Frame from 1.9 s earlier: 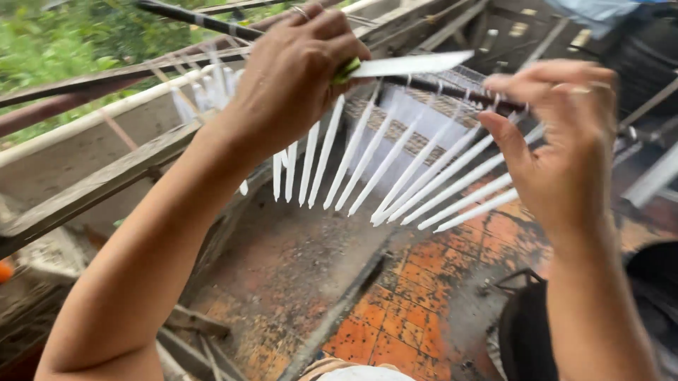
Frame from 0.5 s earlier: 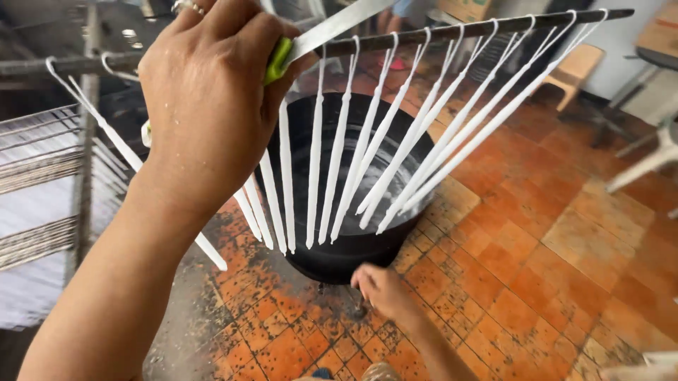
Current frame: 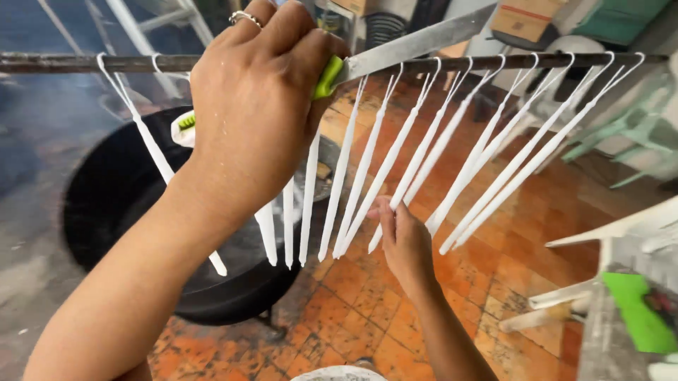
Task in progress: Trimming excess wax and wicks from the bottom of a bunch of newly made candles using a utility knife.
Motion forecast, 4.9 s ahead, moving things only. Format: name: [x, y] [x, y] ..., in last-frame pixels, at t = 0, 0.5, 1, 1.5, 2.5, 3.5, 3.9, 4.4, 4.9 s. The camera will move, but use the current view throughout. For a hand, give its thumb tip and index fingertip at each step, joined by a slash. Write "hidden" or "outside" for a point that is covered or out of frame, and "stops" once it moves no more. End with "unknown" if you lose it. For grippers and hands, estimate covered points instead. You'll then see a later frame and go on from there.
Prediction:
green utility knife: [328, 77] [514, 21] outside outside outside outside outside outside outside
dark wooden rod: [318, 64] [514, 14] outside outside outside outside outside outside outside
bunch of white candles: [381, 175] [508, 90] [493, 31] outside outside outside outside outside outside
left hand: [340, 54]/[333, 61] [518, 8]/[512, 13] outside outside outside outside outside outside outside
right hand: [385, 205]/[376, 207] [502, 127]/[488, 124] [482, 73]/[475, 78] [481, 69]/[478, 76] outside outside outside outside outside

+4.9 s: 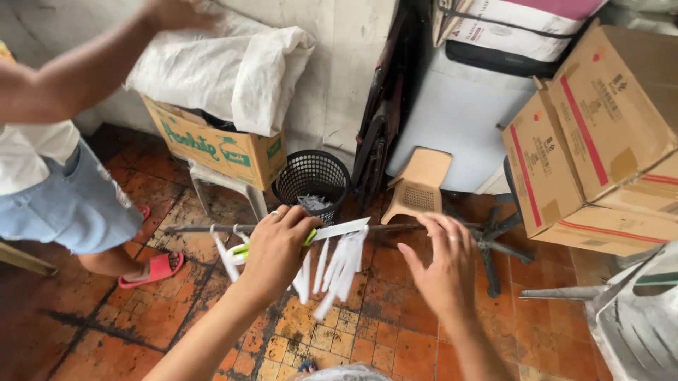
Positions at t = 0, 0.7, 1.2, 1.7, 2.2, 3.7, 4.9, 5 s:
green utility knife: [302, 238] [268, 207] [243, 207] [278, 123] [324, 60] outside outside outside
dark wooden rod: [318, 229] [331, 192] [330, 200] [358, 86] outside outside outside outside
bunch of white candles: [328, 267] [359, 253] [334, 250] [347, 152] outside outside outside outside
left hand: [319, 232]/[321, 223] [287, 200]/[294, 178] [224, 168]/[244, 162] [260, 89]/[269, 86] [327, 40]/[333, 52] outside outside outside
right hand: [400, 249]/[424, 216] [408, 231]/[410, 233] [367, 217]/[369, 209] [387, 108]/[382, 95] outside outside outside outside

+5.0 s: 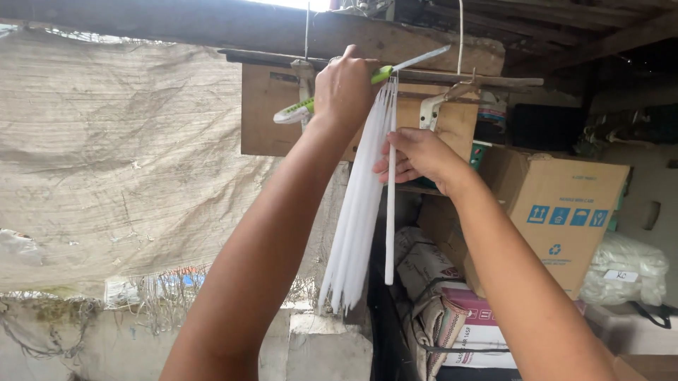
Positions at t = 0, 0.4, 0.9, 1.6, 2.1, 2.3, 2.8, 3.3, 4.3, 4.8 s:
green utility knife: [366, 81] [385, 80] [380, 119] [367, 142] [351, 189] [338, 280] [305, 294] [305, 298] [322, 308] [305, 325]
dark wooden rod: [355, 69] [347, 72] [338, 72] stops
bunch of white candles: [358, 206] [375, 210] [363, 208] [366, 217] [378, 214] [378, 207] [372, 210] [375, 207] [377, 200] [367, 201]
left hand: [377, 80]/[382, 68] [389, 83]/[392, 71] [390, 135]/[370, 124] [377, 163]/[368, 158] [362, 199]/[351, 182] [342, 293]/[352, 284] [327, 296]/[321, 294] [317, 299]/[313, 294] [329, 314]/[343, 305] [302, 329]/[313, 327]
right hand: [389, 130]/[385, 154] [416, 107]/[421, 78] [380, 157]/[383, 165] [373, 187]/[371, 184] [381, 204]/[371, 209] [375, 228]/[369, 230] [369, 247]/[359, 253] [390, 260]/[354, 286] [377, 310]/[362, 325] outside

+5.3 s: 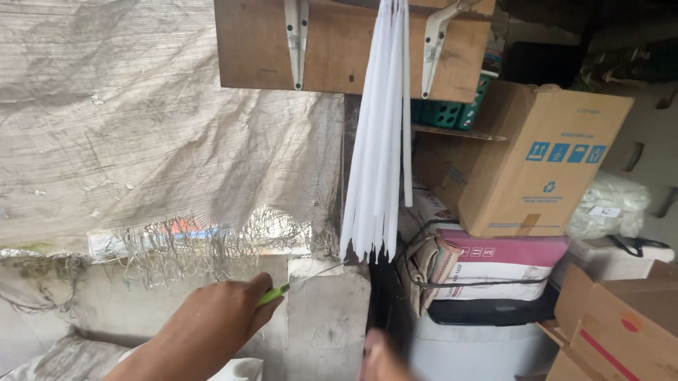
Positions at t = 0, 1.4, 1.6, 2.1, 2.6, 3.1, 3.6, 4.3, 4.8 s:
green utility knife: [270, 295] [341, 206] [314, 219] [359, 192] [373, 173] [379, 174] [360, 156] [313, 248] [307, 240]
bunch of white candles: [379, 132] [374, 129] [373, 133] [380, 125] [375, 117] [378, 112] [376, 137] [380, 144] [384, 143]
left hand: [281, 303]/[256, 306] [363, 218]/[357, 224] [332, 228]/[315, 241] [373, 203]/[366, 199] [389, 178]/[373, 173] [399, 183]/[372, 177] [370, 177]/[354, 169] [358, 250]/[322, 253] [336, 242]/[321, 235]
right hand: [370, 338]/[365, 348] [375, 195]/[380, 208] [380, 207]/[380, 219] [395, 212]/[389, 222] [358, 222]/[374, 213] [364, 222]/[374, 202] [380, 228]/[371, 242] [378, 171]/[368, 174] [386, 176]/[369, 191]

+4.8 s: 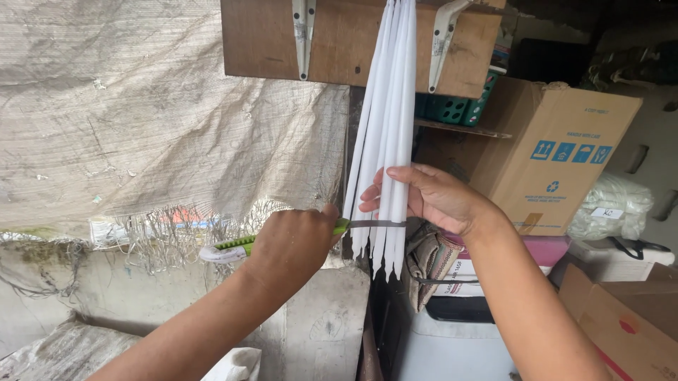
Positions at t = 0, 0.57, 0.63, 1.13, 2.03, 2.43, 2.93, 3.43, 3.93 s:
green utility knife: [305, 233] [319, 237] [326, 238] [323, 226] [272, 263] [279, 245] [286, 226] [294, 217] [352, 183]
bunch of white candles: [386, 138] [386, 134] [387, 134] [385, 119] [385, 119] [378, 116] [377, 128] [376, 115] [379, 117]
handful of white wax ends: hidden hidden [399, 255] [335, 340] hidden hidden hidden hidden hidden
left hand: [335, 236]/[319, 228] [335, 233]/[336, 237] [336, 237]/[342, 236] [333, 229]/[340, 237] [292, 264]/[259, 278] [293, 244]/[282, 252] [305, 227]/[296, 232] [305, 214]/[299, 222] [365, 190]/[352, 195]
right hand: [386, 171]/[369, 185] [385, 236]/[375, 250] [384, 236]/[374, 250] [352, 329]/[341, 335] [398, 221]/[390, 221] [361, 177]/[368, 178] [369, 195]/[375, 209] [374, 199]/[376, 220] [370, 288]/[376, 300]

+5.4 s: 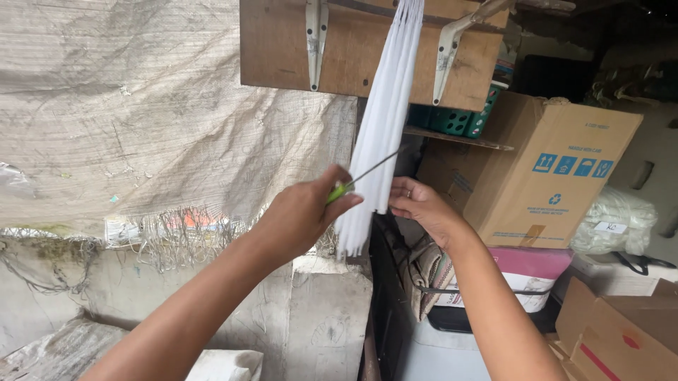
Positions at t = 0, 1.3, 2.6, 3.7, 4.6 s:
green utility knife: [335, 194] [335, 209] [331, 155] [304, 280] [297, 342]
bunch of white candles: [383, 127] [390, 129] [377, 152] [384, 148] [387, 155]
left hand: [358, 201]/[348, 188] [363, 210]/[349, 208] [347, 168]/[337, 162] [302, 295]/[300, 290] [310, 351]/[314, 320]
right hand: [387, 201]/[382, 186] [405, 221]/[397, 230] [361, 246]/[364, 256] [390, 155]/[380, 162] [384, 157]/[375, 164]

